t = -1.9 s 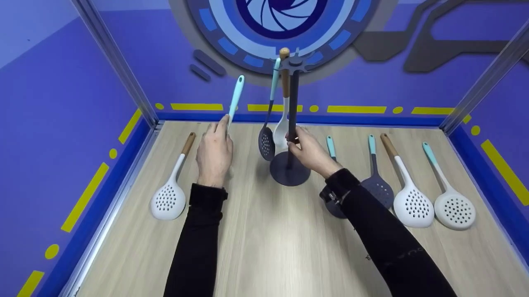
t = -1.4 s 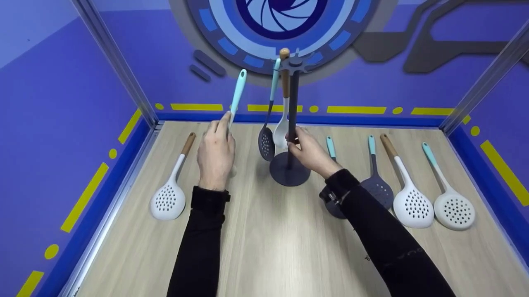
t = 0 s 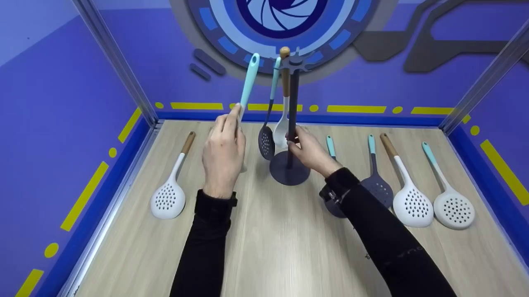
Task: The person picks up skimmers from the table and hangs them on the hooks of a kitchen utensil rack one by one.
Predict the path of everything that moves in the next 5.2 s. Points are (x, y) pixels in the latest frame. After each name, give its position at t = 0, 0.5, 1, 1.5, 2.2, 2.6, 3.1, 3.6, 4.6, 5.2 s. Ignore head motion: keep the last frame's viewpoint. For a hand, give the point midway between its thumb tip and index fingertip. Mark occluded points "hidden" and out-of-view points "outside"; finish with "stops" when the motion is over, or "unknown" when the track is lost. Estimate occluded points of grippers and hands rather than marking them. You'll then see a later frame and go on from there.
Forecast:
white skimmer with teal handle: (242, 110) (247, 112) (251, 114) (255, 115) (258, 116) (261, 116) (265, 118) (269, 119) stops
left hand: (243, 119) (247, 122) (251, 125) (255, 126) (257, 127) (261, 127) (266, 128) (270, 128) (271, 131) (271, 138)

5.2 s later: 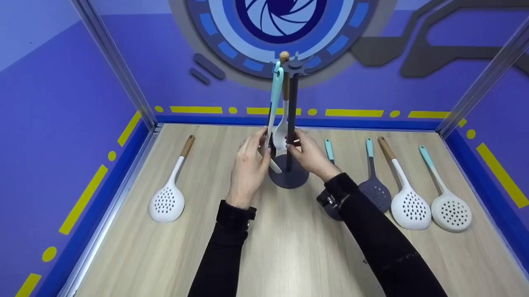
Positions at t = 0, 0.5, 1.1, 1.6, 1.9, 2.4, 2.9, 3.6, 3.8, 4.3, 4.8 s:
left hand: (270, 141) (269, 145) (252, 144) (230, 144) (221, 148) (208, 155) (198, 162) (191, 171) stops

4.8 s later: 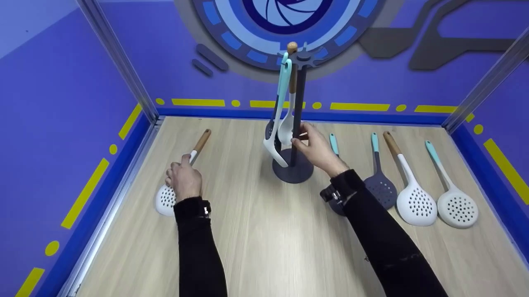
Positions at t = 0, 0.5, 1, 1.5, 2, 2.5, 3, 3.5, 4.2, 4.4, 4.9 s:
white skimmer with wooden handle: (183, 170) (186, 168) (193, 158) (197, 150) (200, 141) (204, 135) (211, 131) (224, 130) (232, 129) (236, 129) (252, 131)
left hand: (195, 165) (197, 163) (201, 155) (201, 149) (203, 144) (205, 141) (213, 141) (224, 142) (233, 141) (237, 141) (251, 142)
right hand: (296, 138) (297, 136) (299, 133) (300, 131) (304, 130) (301, 132) (296, 133) (292, 136) (290, 136) (289, 136) (286, 135)

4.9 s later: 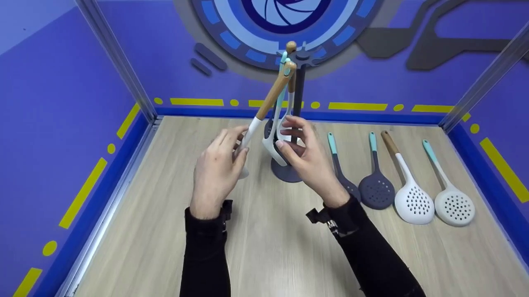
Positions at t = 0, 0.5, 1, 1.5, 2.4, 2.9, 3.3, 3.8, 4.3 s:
white skimmer with wooden handle: (251, 130) (271, 134) (276, 134) (284, 134) (284, 129) (282, 127) (285, 122) (291, 119) (292, 117)
left hand: (250, 141) (267, 146) (276, 145) (283, 149) (269, 141) (266, 140) (265, 140) (268, 141) (278, 143)
right hand: (285, 134) (283, 132) (288, 130) (291, 126) (289, 123) (289, 121) (291, 119) (295, 119) (310, 119)

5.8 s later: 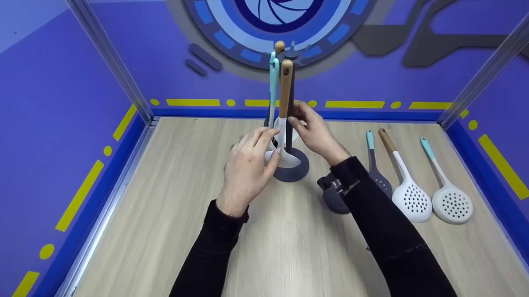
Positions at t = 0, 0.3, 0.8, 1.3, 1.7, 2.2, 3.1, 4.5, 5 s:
dark gray utensil rack: (291, 114) (286, 114) (283, 114) stops
left hand: (282, 143) (278, 142) (274, 140) (273, 141) (272, 141) (275, 140) (283, 113) stops
right hand: (290, 117) (287, 117) (283, 117) (282, 117) (281, 117) (282, 116) (291, 117) (334, 141) (336, 156)

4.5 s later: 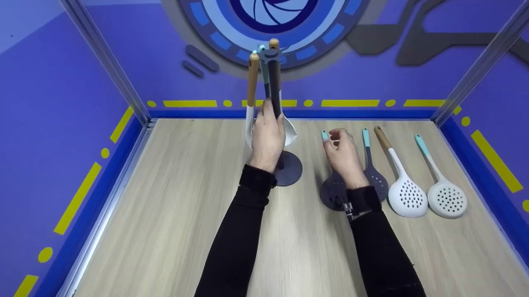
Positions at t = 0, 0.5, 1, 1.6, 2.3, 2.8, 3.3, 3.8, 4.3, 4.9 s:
dark gray skimmer with teal handle: (331, 167) (331, 167) (334, 168) (333, 166) (339, 152) (341, 141) (352, 129) (355, 123) (353, 114) (346, 106)
dark gray utensil rack: (277, 113) (277, 113) (277, 112) (277, 113) (278, 113) (279, 113) (285, 113) stops
left hand: (279, 110) (280, 110) (281, 110) (281, 110) (281, 110) (282, 110) (288, 111) stops
right hand: (330, 139) (332, 154) (333, 163) (338, 169) (341, 156) (344, 148) (349, 141) (351, 134) (349, 127) (344, 119)

